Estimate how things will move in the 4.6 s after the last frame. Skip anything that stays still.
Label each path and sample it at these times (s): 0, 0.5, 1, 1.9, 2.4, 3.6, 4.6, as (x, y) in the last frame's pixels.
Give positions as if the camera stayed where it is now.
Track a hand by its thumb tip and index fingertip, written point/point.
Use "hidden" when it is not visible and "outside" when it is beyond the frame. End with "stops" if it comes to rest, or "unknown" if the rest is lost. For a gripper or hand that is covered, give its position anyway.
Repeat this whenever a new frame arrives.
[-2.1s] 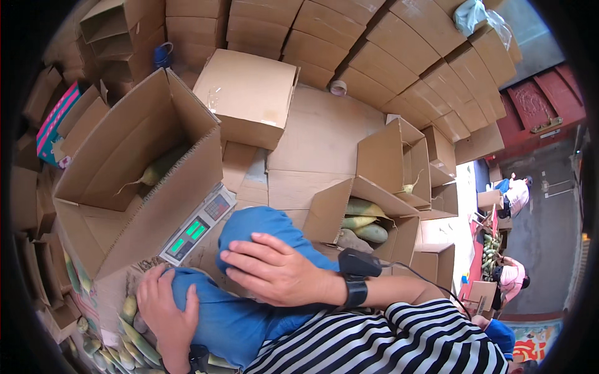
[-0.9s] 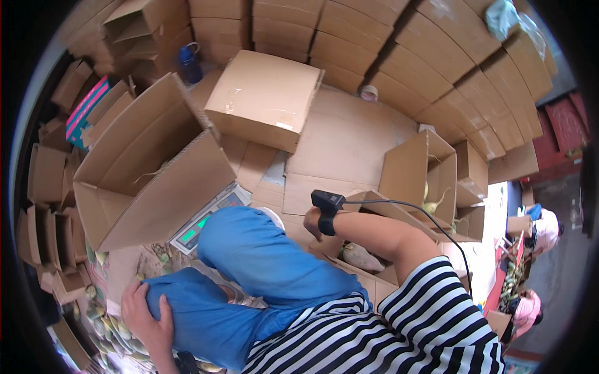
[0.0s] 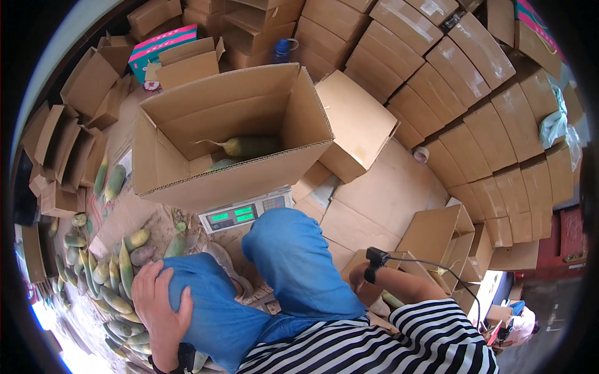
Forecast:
open cardboard box with radishes: (379, 292) (389, 296) (378, 316) stops
left hand: (182, 293)/(168, 274) (195, 285)/(178, 266) (213, 280)/(193, 264) (219, 280)/(199, 265) (217, 278)/(197, 267) unknown
right hand: (358, 295)/(362, 285) (369, 303)/(370, 304) (357, 214)/(349, 206) (309, 226)/(302, 199) (310, 224)/(304, 196) unknown

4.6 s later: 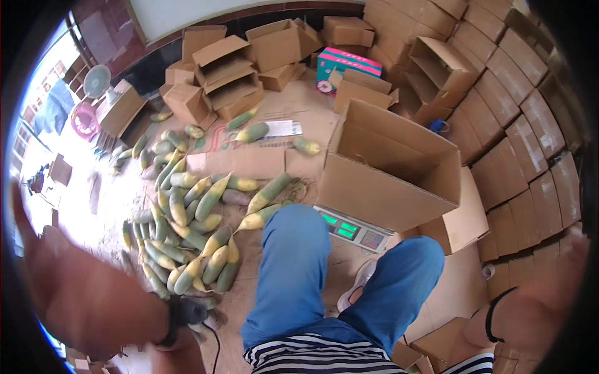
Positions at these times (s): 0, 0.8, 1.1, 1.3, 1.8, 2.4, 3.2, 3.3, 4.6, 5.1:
green and yellow radish: (214, 265) (213, 272) (213, 268) (210, 245) (349, 168) (395, 178) hidden hidden hidden hidden
green and yellow radish: (238, 264) (238, 264) (238, 264) (238, 264) (238, 264) (238, 264) (279, 276) (279, 276) (397, 157) (385, 173)
left hand: (111, 214)/(71, 191) (226, 263)/(223, 260) (220, 271)/(211, 259) (212, 251)/(197, 237) (307, 201)/(266, 146) (339, 270)/(324, 219) (283, 293)/(271, 287) (284, 292)/(271, 286) (293, 241)/(284, 220) (266, 277)/(259, 269)
right hand: (523, 311)/(547, 234) (400, 248)/(403, 236) (398, 246)/(401, 235) (395, 244)/(397, 235) (395, 203)/(402, 149) (407, 186)/(405, 171) (324, 252)/(315, 232) (324, 252)/(315, 233) (413, 187)/(423, 157) (401, 181)/(405, 172)

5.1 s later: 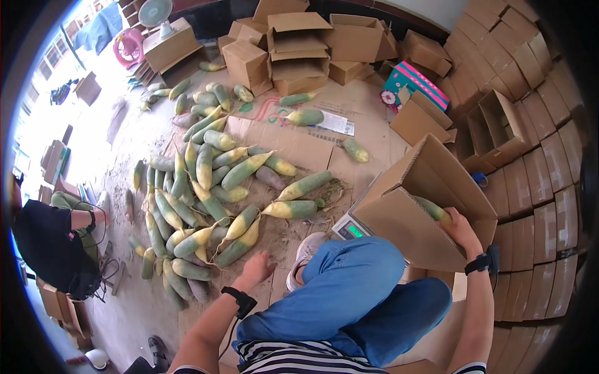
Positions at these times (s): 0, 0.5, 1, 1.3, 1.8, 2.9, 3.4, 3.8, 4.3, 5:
green and yellow radish: (241, 223) (241, 223) (259, 222) (303, 203) (465, 206) (420, 207) stops
green and yellow radish: (291, 209) (291, 209) (291, 209) (291, 209) (291, 209) (291, 209) (291, 209) (292, 212) (307, 213) (340, 223)
left hand: (275, 267)/(269, 257) (236, 247)/(226, 241) (258, 233)/(261, 239) (295, 255)/(297, 257) (373, 304)/(394, 269) (373, 297)/(384, 263) (277, 228)/(271, 213) (271, 227)/(264, 214) (304, 231)/(289, 229) (321, 259)/(325, 239)
right hand: (441, 222)/(446, 215) (377, 274)/(379, 251) (364, 275)/(367, 255) (360, 273)/(371, 247) (464, 238)/(463, 227) (363, 274)/(366, 248) (362, 267)/(364, 244) (362, 266)/(360, 245) (365, 264)/(362, 247) (371, 267)/(373, 247)

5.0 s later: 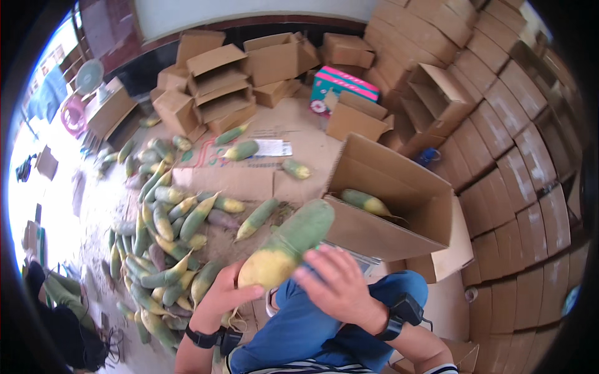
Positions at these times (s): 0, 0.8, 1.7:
green and yellow radish: (286, 246) (373, 218) (373, 218)
open cardboard box with radishes: outside outside (427, 329)
left hand: (264, 287)/(268, 266) (317, 317)/(307, 266) (305, 308)/(295, 255)
right hand: (313, 283)/(303, 266) (408, 198)/(408, 182) (428, 313)/(428, 315)

